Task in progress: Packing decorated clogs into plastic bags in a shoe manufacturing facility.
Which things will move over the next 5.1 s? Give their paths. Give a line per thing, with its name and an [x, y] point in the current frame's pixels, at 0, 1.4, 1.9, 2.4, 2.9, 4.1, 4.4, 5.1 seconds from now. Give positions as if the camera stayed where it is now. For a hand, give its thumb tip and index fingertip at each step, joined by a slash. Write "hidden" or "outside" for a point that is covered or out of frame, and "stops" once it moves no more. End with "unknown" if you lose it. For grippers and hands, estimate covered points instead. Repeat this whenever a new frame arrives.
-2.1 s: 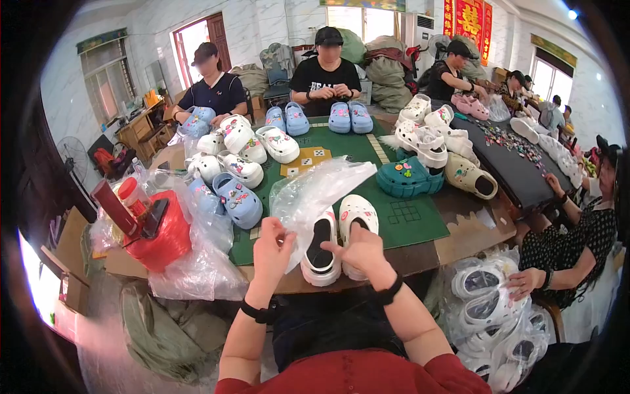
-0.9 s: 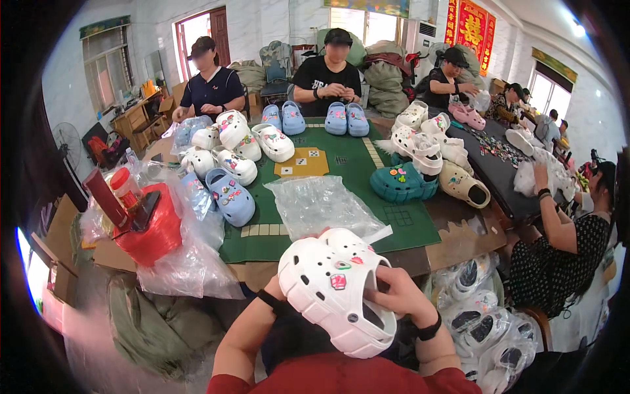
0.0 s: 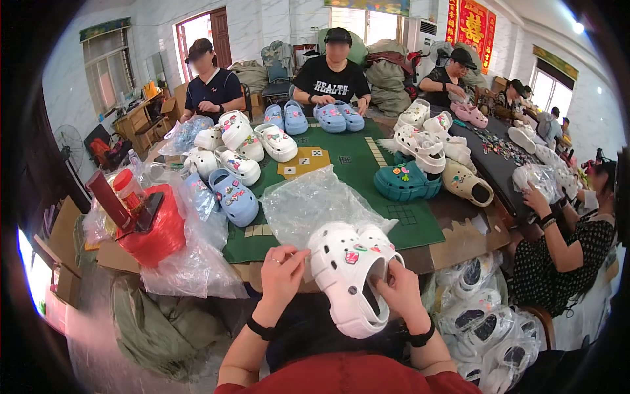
pair of white decorated clogs: [352, 273] [346, 277] [341, 279] [327, 263] [326, 266] [333, 254] [333, 248] [324, 241]
clear plastic bag: [315, 207] [301, 205] [304, 204] [306, 201] [306, 201] [306, 201] [334, 200] [314, 199]
left hand: [300, 260]/[306, 253] [337, 235]/[338, 230] [334, 251]/[338, 246] [331, 305]/[323, 257] [344, 321]/[353, 299] [282, 250]/[267, 230] [280, 256]/[282, 253] [291, 250]/[284, 235]
right hand: [372, 280]/[387, 278] [344, 297]/[349, 289] [336, 294]/[344, 286] [328, 279]/[344, 269] [381, 242]/[380, 231] [338, 306]/[338, 276] [322, 302]/[319, 278] [351, 234]/[356, 220]

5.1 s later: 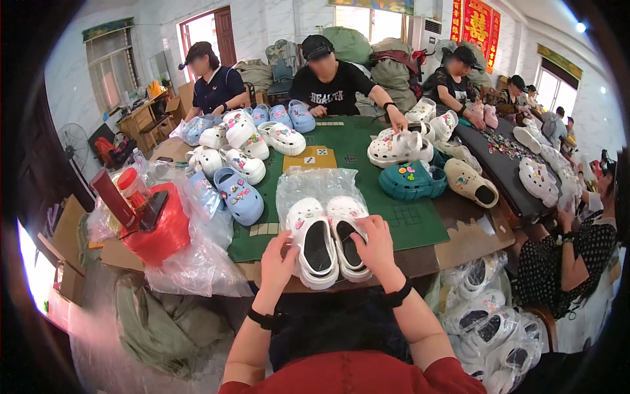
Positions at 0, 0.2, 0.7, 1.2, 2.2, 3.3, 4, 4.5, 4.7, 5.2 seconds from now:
pair of white decorated clogs: [330, 239] [329, 240] [329, 240] [328, 237] [326, 220] [326, 220] [330, 220] [341, 215] [385, 225] [506, 282]
clear plastic bag: [320, 197] [321, 195] [317, 201] [320, 212] [330, 236] [325, 241] [332, 241] [341, 235] [382, 246] [498, 286]
left hand: [296, 248]/[290, 234] [296, 251]/[294, 245] [293, 268]/[286, 260] [321, 288]/[293, 241] [290, 277]/[287, 264] [295, 263]/[281, 238] [291, 264]/[282, 248] [274, 258]/[278, 246] [274, 258]/[278, 248] [285, 264]/[284, 251]
right hand: [356, 232]/[362, 219] [369, 230]/[371, 227] [360, 288]/[369, 236] [358, 275]/[368, 226] [385, 267]/[390, 250] [337, 264]/[343, 235] [312, 276]/[315, 236] [318, 272]/[324, 250] [352, 283]/[365, 266] [479, 292]/[495, 288]

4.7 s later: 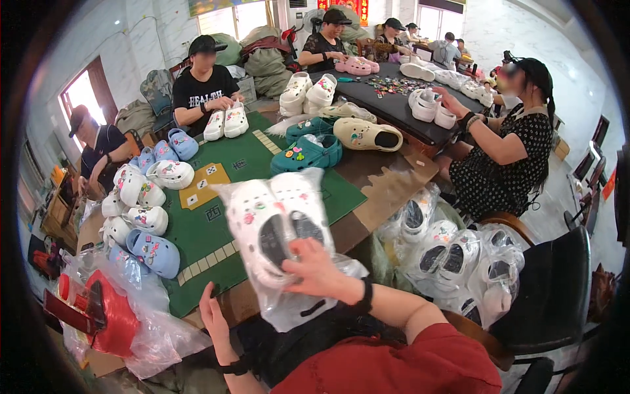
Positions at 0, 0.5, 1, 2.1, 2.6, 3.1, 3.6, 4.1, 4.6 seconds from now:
pair of white decorated clogs: [279, 225] [443, 219] [441, 237] stops
clear plastic bag: [285, 246] [434, 229] [428, 251] stops
teal decorated clog: [305, 157] [305, 157] [305, 157] [255, 194] [198, 277] [225, 258] [229, 252] [233, 248] [232, 246]
teal decorated clog: [311, 129] [311, 129] [311, 129] [311, 129] [311, 129] [311, 129] [284, 186] [259, 231] [238, 234]
clear plastic bag: hidden hidden hidden [261, 171] [201, 250] [220, 252] [220, 252] [220, 252] [226, 251]
left hand: [209, 298]/[209, 285] [223, 298]/[215, 287] [232, 299]/[220, 288] [234, 299]/[223, 290] [227, 297]/[210, 287] [224, 286]/[187, 280] [267, 291]/[246, 278] [253, 295]/[233, 279] [270, 282]/[241, 274]
right hand: [287, 288]/[289, 268] [423, 233]/[437, 223] [403, 240]/[414, 222] [261, 193]/[271, 182] [210, 273]/[210, 258] [252, 230]/[248, 211] [294, 215]/[292, 196] [285, 251]/[294, 233] [243, 242]/[241, 229]

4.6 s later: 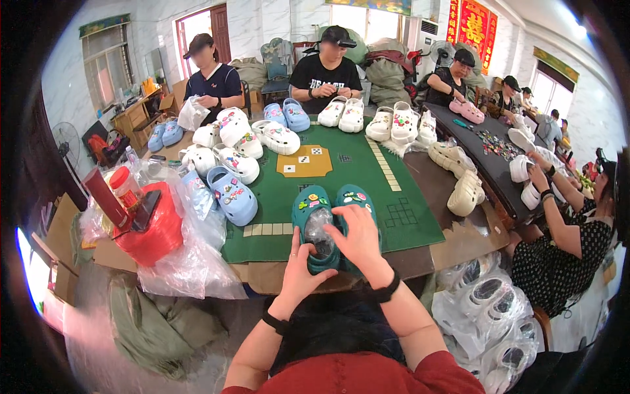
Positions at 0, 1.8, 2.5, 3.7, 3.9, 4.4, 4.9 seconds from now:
clear plastic bag: [319, 229] [290, 272] [297, 247] [285, 241] [295, 234] [311, 238] [307, 241]
left hand: [334, 273]/[313, 254] [220, 258]/[235, 249] [225, 229]/[226, 217] [237, 245]/[256, 229] [233, 237]/[231, 224] [282, 267]/[283, 254] [249, 237]/[255, 231]
right hand: [332, 227]/[338, 216] [425, 238]/[428, 230] [366, 255]/[360, 258] [345, 263]/[341, 236] [344, 247]/[348, 231] [364, 235]/[362, 223] [340, 228]/[356, 229]

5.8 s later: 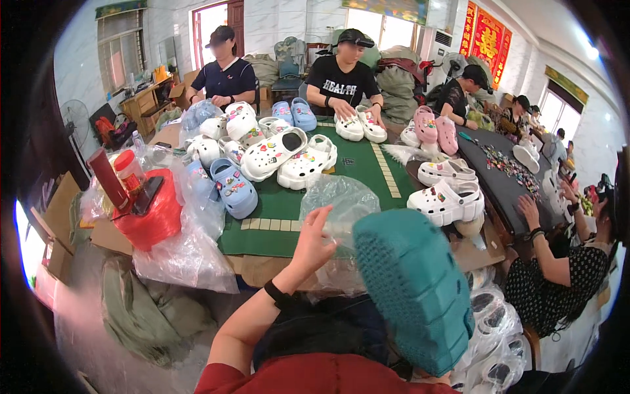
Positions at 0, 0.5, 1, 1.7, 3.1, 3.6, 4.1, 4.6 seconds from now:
teal decorated clog: [411, 288] [355, 298] [354, 291] [357, 292] [324, 302] [324, 290] [319, 282] [318, 281]
teal decorated clog: [376, 247] [389, 268] [394, 265] [383, 260] [361, 268] [362, 261] [362, 255] [361, 255]
clear plastic bag: [338, 217] [346, 210] [338, 208] [308, 209] [303, 214] [318, 201] [325, 207] [307, 207]
left hand: [332, 237]/[332, 207] [326, 226]/[323, 210] [306, 245]/[309, 230] [304, 225]/[308, 221] [317, 261]/[321, 254] [298, 257]/[301, 246] [279, 254]/[279, 241] [285, 283]/[283, 265]
right hand: [431, 298]/[433, 277] [387, 297]/[381, 289] [383, 291]/[393, 290] [387, 290]/[383, 281] [343, 294]/[354, 288] [343, 280]/[357, 279] [348, 274]/[364, 275] [345, 267]/[359, 269]

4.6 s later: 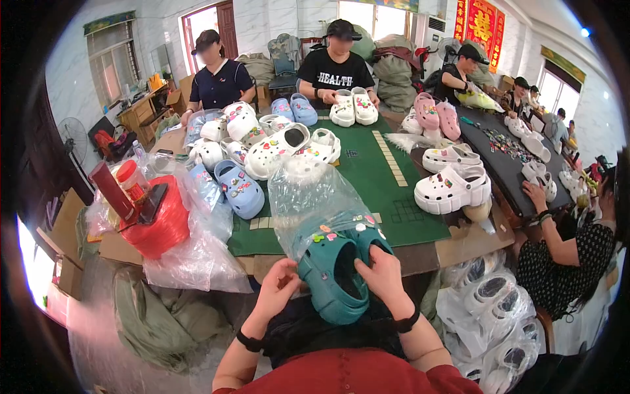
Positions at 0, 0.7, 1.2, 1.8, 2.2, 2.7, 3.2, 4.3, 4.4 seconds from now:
teal decorated clog: [331, 276] [322, 260] [332, 266] [331, 258] stops
clear plastic bag: [315, 202] [318, 189] [346, 194] [349, 190] [347, 189] [348, 186] [347, 184] [349, 192] [350, 191]
left hand: [298, 280]/[295, 262] [301, 254]/[288, 230] [312, 263]/[301, 237] [324, 231]/[323, 219] [323, 223]/[322, 219] [326, 223]/[327, 220] [332, 222]/[332, 219] [320, 260]/[306, 228] [321, 257]/[306, 228]
right hand: [357, 260]/[371, 260] [383, 231]/[388, 218] [399, 241]/[400, 235] [389, 235]/[390, 223] [383, 228]/[385, 221] [385, 227]/[388, 226] [389, 226]/[389, 224] [389, 246]/[394, 231] [390, 244]/[395, 229]

